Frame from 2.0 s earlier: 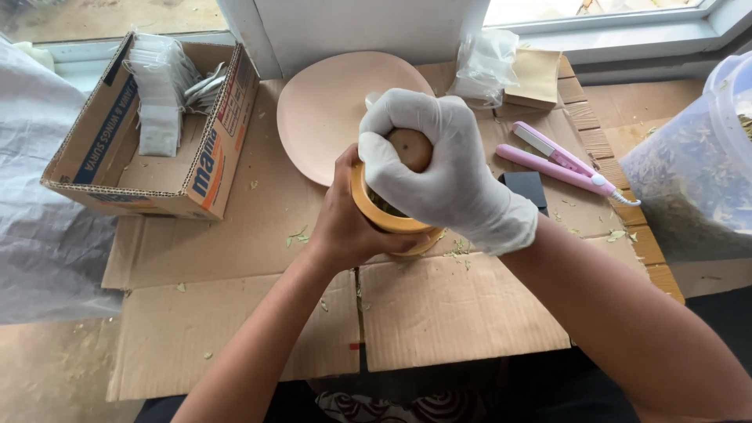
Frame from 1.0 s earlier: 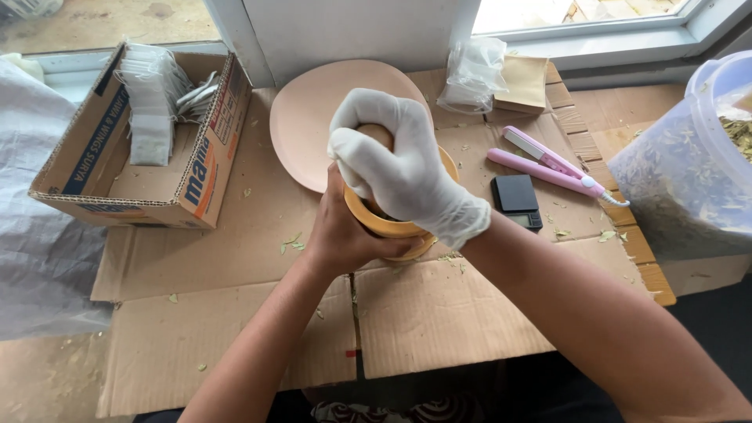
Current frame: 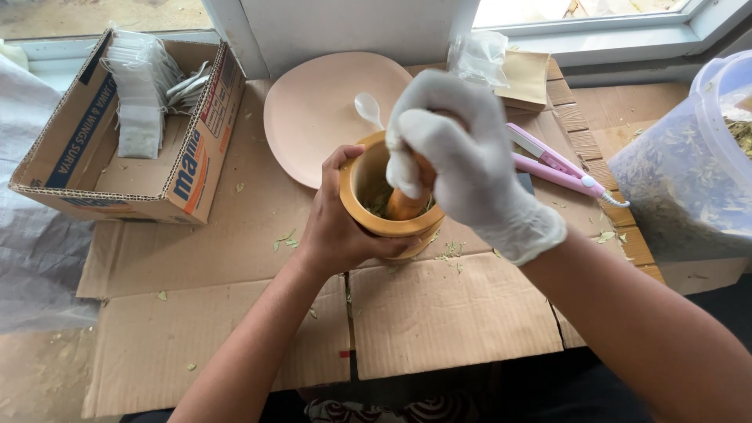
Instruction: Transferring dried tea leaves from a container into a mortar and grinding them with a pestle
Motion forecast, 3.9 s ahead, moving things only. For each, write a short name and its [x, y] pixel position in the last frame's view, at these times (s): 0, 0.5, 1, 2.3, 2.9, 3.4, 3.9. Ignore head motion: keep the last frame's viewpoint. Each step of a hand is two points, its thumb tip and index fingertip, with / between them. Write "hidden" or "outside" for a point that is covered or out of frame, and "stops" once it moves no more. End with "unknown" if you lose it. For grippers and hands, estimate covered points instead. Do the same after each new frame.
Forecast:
wooden pestle: [417, 179] [421, 146] [398, 173] [404, 147] [434, 161] [392, 168] [421, 167]
right hand: [407, 127]/[403, 148] [413, 86]/[405, 107] [374, 116]/[384, 138] [391, 72]/[390, 90] [443, 105]/[435, 126] [371, 113]/[366, 133] [409, 102]/[400, 123]

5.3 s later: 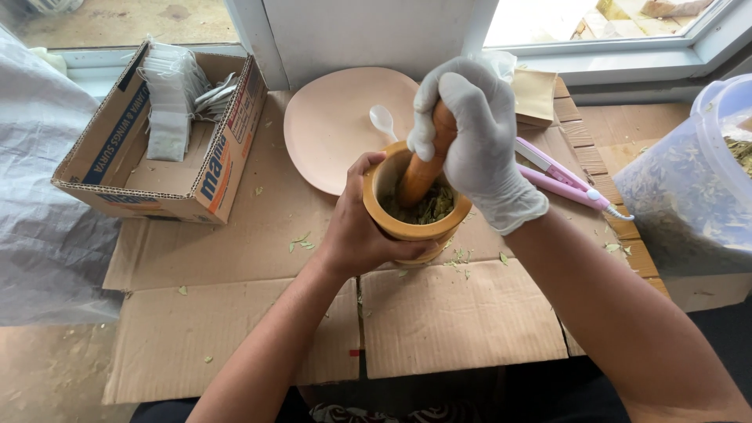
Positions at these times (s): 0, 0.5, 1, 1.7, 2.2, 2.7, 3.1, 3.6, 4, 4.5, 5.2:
wooden pestle: [428, 159] [438, 174] [427, 169] [407, 170] [430, 175] [428, 185] [424, 180] [423, 173] [423, 175] [439, 170] [449, 159]
right hand: [441, 92]/[426, 113] [444, 121]/[422, 144] [427, 104]/[406, 130] [396, 119]/[386, 146] [435, 132]/[407, 162] [405, 146]/[395, 175] [411, 133]/[398, 164] [416, 122]/[403, 155] [415, 130]/[400, 158] [439, 119]/[423, 148] [468, 94]/[439, 123]

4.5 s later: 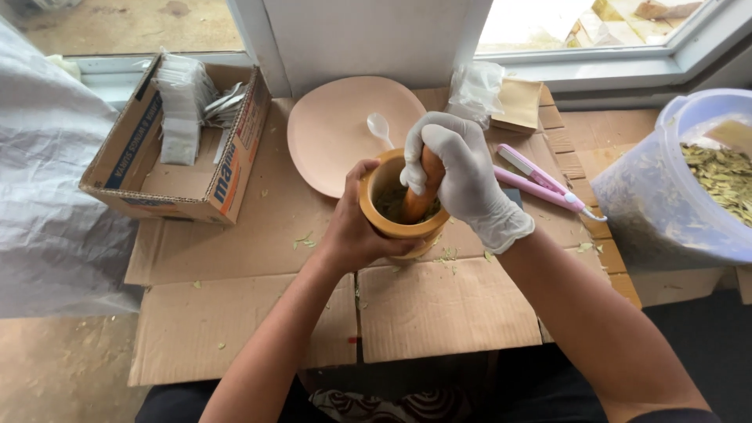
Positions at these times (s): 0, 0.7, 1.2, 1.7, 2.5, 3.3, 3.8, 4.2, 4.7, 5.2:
right hand: [424, 140]/[411, 164] [448, 119]/[425, 142] [429, 129]/[410, 152] [421, 163]/[409, 191] [414, 155]/[395, 170] [435, 146]/[413, 163] [427, 137]/[409, 161] [415, 144]/[399, 164] [445, 109]/[416, 139] [439, 120]/[419, 147]

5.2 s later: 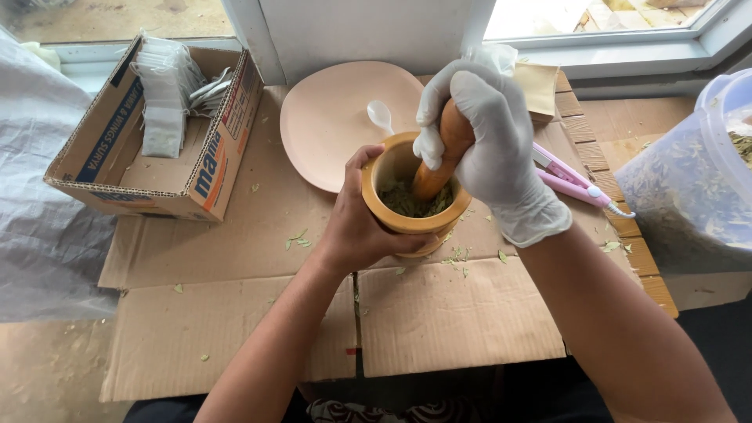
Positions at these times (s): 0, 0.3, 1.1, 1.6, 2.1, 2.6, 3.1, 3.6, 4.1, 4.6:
wooden pestle: [444, 153] [415, 161] [449, 149] [411, 152] [447, 166] [429, 172] [426, 183] [422, 190] [450, 167] [462, 155]
right hand: [453, 88]/[427, 123] [413, 111]/[395, 144] [471, 84]/[440, 118] [420, 83]/[400, 112] [454, 110]/[424, 142] [434, 120]/[410, 148] [408, 134]/[393, 161] [397, 142]/[398, 183] [470, 105]/[435, 139] [489, 101]/[457, 131]

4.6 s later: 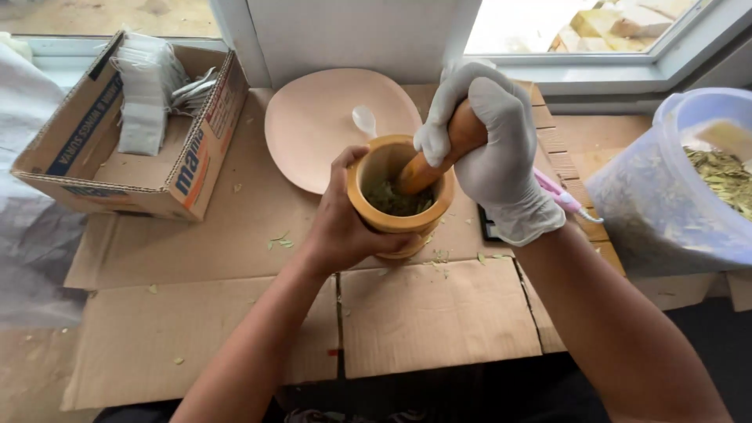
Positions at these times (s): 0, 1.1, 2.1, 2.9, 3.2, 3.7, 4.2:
wooden pestle: [443, 148] [430, 156] [400, 148] [417, 155] [390, 139] [412, 144] [438, 161]
left hand: [411, 240]/[364, 151] [415, 237]/[365, 143] [415, 236]/[364, 141] [413, 236]/[369, 149] [414, 235]/[358, 142] [422, 236]/[380, 146] [420, 242]/[379, 146]
right hand: [469, 96]/[439, 125] [445, 96]/[413, 133] [402, 93]/[379, 122] [422, 109]/[402, 135] [391, 85]/[373, 111] [414, 89]/[395, 118] [456, 127]/[428, 138]

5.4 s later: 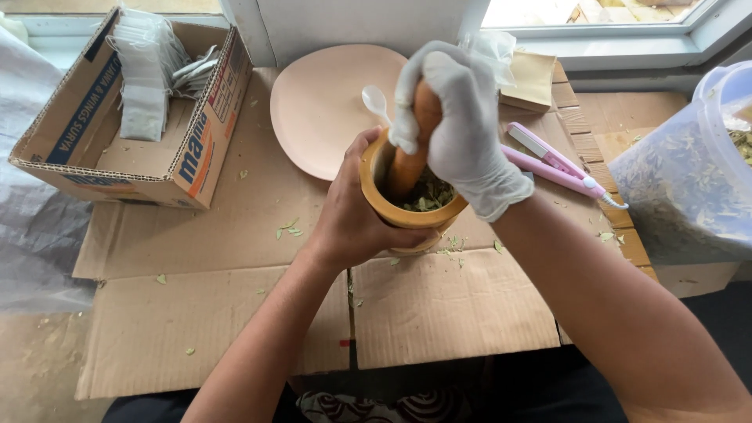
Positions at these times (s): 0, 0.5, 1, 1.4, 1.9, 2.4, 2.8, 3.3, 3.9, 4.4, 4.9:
wooden pestle: [415, 139] [445, 163] [421, 143] [420, 125] [435, 144] [420, 156] [437, 143] [414, 147] [416, 155] [413, 157] [421, 145]
left hand: [435, 234]/[394, 134] [436, 237]/[389, 133] [438, 235]/[399, 137] [436, 229]/[378, 130] [437, 235]/[395, 136] [441, 231]/[398, 138] [440, 232]/[394, 134] [442, 230]/[398, 136] [443, 227]/[401, 142] [443, 224]/[406, 144] [438, 235]/[375, 126]
right hand: [424, 71]/[403, 103] [453, 110]/[429, 140] [417, 78]/[399, 116] [442, 29]/[424, 66] [409, 58]/[400, 106] [399, 86]/[396, 122] [449, 89]/[425, 123] [401, 68]/[389, 107] [416, 96]/[397, 136] [408, 123]/[392, 154] [407, 70]/[389, 100]

